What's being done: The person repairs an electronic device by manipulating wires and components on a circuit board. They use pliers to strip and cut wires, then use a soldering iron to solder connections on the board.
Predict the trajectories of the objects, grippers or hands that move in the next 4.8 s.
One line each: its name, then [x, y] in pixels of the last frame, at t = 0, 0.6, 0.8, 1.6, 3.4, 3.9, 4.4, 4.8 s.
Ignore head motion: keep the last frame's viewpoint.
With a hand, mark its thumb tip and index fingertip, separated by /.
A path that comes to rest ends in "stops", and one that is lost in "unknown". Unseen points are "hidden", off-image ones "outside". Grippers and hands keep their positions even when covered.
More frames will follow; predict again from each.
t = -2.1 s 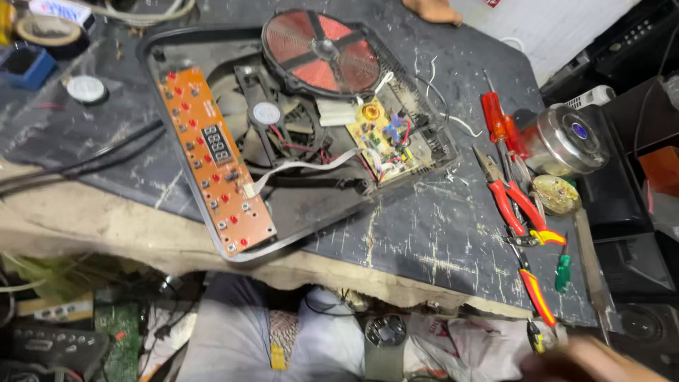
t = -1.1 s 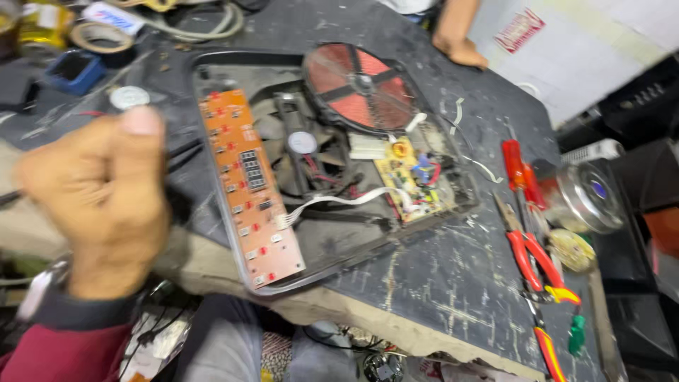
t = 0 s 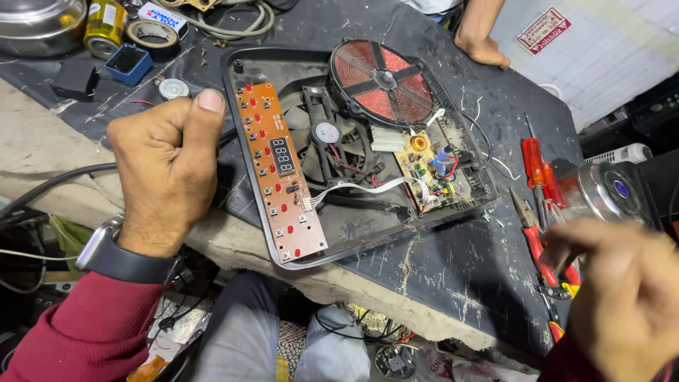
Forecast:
left hand: [213, 95]/[196, 153] [211, 97]/[194, 155] [214, 96]/[202, 155] [219, 99]/[205, 159] [222, 103]/[211, 147] [219, 118]/[207, 160] [224, 106]/[199, 158] [233, 110]/[208, 162]
right hand: [582, 260]/[552, 243] [523, 156]/[523, 161] [504, 163]/[510, 160] [497, 159]/[500, 155] unknown

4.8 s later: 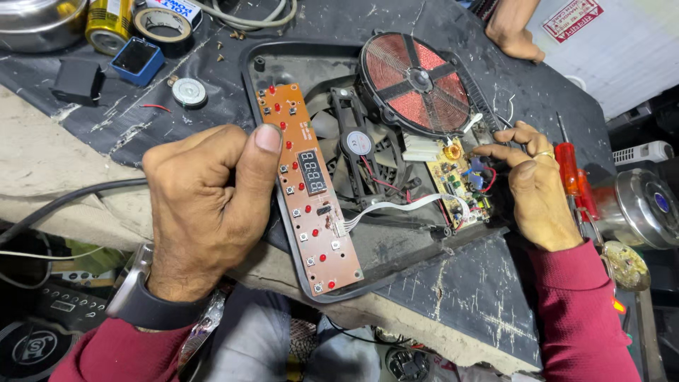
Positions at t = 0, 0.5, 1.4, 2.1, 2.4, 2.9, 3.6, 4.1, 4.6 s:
right hand: [527, 166]/[480, 152] [534, 169]/[491, 145] [485, 181]/[486, 174] [478, 185]/[478, 173] [480, 184]/[484, 173] [484, 185]/[479, 172] [492, 186]/[495, 177] [488, 192]/[493, 178] [478, 192]/[486, 164]

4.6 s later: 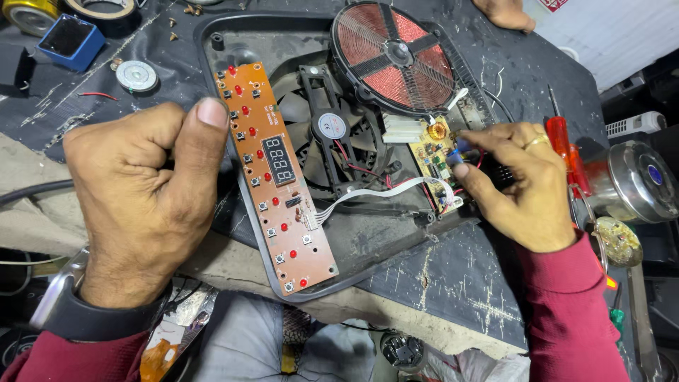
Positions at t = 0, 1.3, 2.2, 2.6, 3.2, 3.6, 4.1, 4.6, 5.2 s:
opened induction cooktop with copper coil and circuit boards: [363, 143] [363, 143] [363, 143] [363, 143] [363, 143] [372, 146] [426, 190] [390, 152] [385, 187]
left hand: [213, 98]/[186, 175] [235, 103]/[202, 164] [235, 103]/[203, 158] [236, 103]/[209, 157] [238, 114]/[190, 149] [317, 189]/[214, 114] [208, 33]/outside outside [306, 35]/[297, 3]
right hand: [464, 171]/[471, 141] [474, 171]/[475, 157] [478, 173]/[477, 152] [471, 170]/[469, 158] [524, 138]/[527, 164] [519, 161]/[531, 134] [563, 300]/[561, 281] [317, 356]/[359, 313] [476, 279]/[477, 250]

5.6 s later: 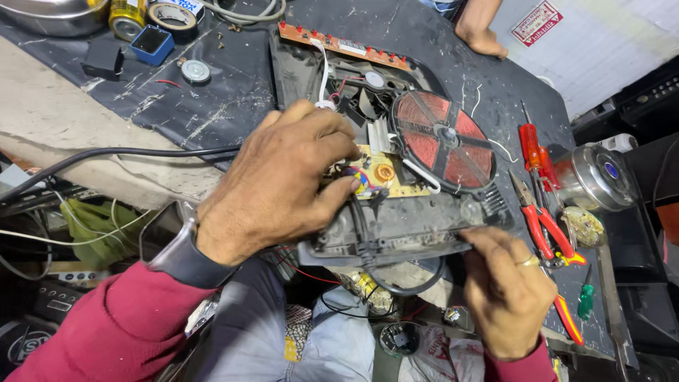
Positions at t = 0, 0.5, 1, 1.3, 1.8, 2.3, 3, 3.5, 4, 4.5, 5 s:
small round tin of soldering flux: [584, 227] [584, 227] [584, 227] [584, 227] [584, 227] [584, 227] [584, 227] [584, 227] [584, 227] [661, 234] [530, 263]
left hand: [353, 183]/[352, 161] [328, 189]/[345, 173] [339, 180]/[337, 172] [337, 184]/[341, 174] [324, 191]/[333, 190] [351, 171]/[334, 169] [332, 161]/[336, 159] [347, 145]/[349, 124] outside outside/[483, 374] [487, 366]/[464, 350]
right hand: [476, 254]/[471, 235] [455, 264]/[456, 247] [470, 257]/[470, 242] [415, 225]/[412, 206] [395, 216]/[363, 191] [391, 225]/[360, 195] [418, 225]/[421, 202] [583, 325]/[604, 319] [585, 256]/[636, 229] [629, 245]/outside [526, 295]/[562, 246]

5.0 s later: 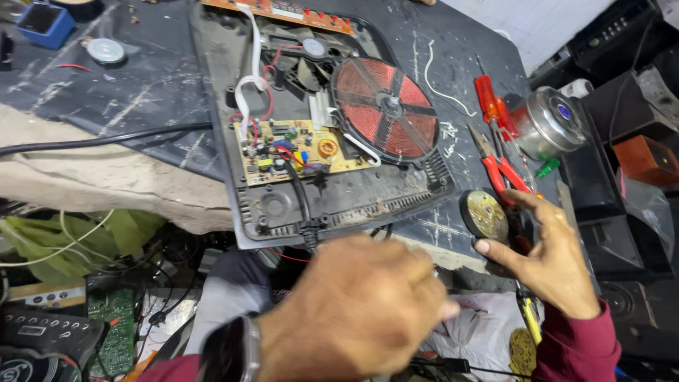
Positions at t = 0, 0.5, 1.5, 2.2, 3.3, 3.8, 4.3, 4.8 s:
left hand: [436, 325]/[414, 312] [230, 48]/[227, 26] [265, 134]/[285, 118] [284, 135]/[295, 131] [262, 126]/[265, 131] [267, 128]/[270, 127] [262, 132]/[262, 127] [264, 125]/[266, 126]
right hand: [484, 247]/[514, 194] [270, 165]/[277, 121] [303, 150]/[289, 142] [311, 162]/[314, 146] [287, 157]/[282, 140] [332, 154]/[299, 140] [324, 161]/[309, 145] [311, 146]/[283, 127]

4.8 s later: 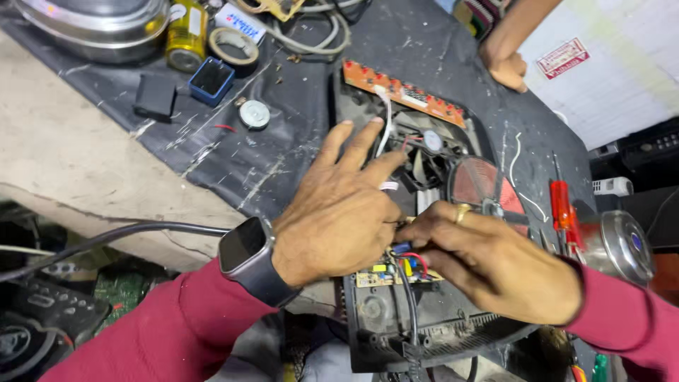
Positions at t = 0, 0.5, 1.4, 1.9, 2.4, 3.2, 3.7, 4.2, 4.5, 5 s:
red-handled long-nose pliers: [556, 283] [556, 283] outside [561, 296] [533, 260] [490, 260] [495, 265] [488, 258] [487, 262] [501, 284]
left hand: [388, 232]/[383, 226] [377, 227]/[388, 215] [394, 236]/[397, 226] [395, 244]/[398, 238] [391, 248]/[404, 240] [386, 261]/[410, 250] [389, 287]/[402, 255] [392, 278]/[405, 253] [396, 293]/[402, 267] [394, 305]/[408, 263]
right hand: [428, 266]/[408, 241] [676, 361]/[676, 337] [651, 320]/[641, 325] [541, 321]/[555, 299] [570, 254]/[543, 212] [519, 261]/[514, 222] [531, 251]/[527, 228] [534, 261]/[507, 220] [528, 253]/[497, 214] [537, 271]/[512, 223]

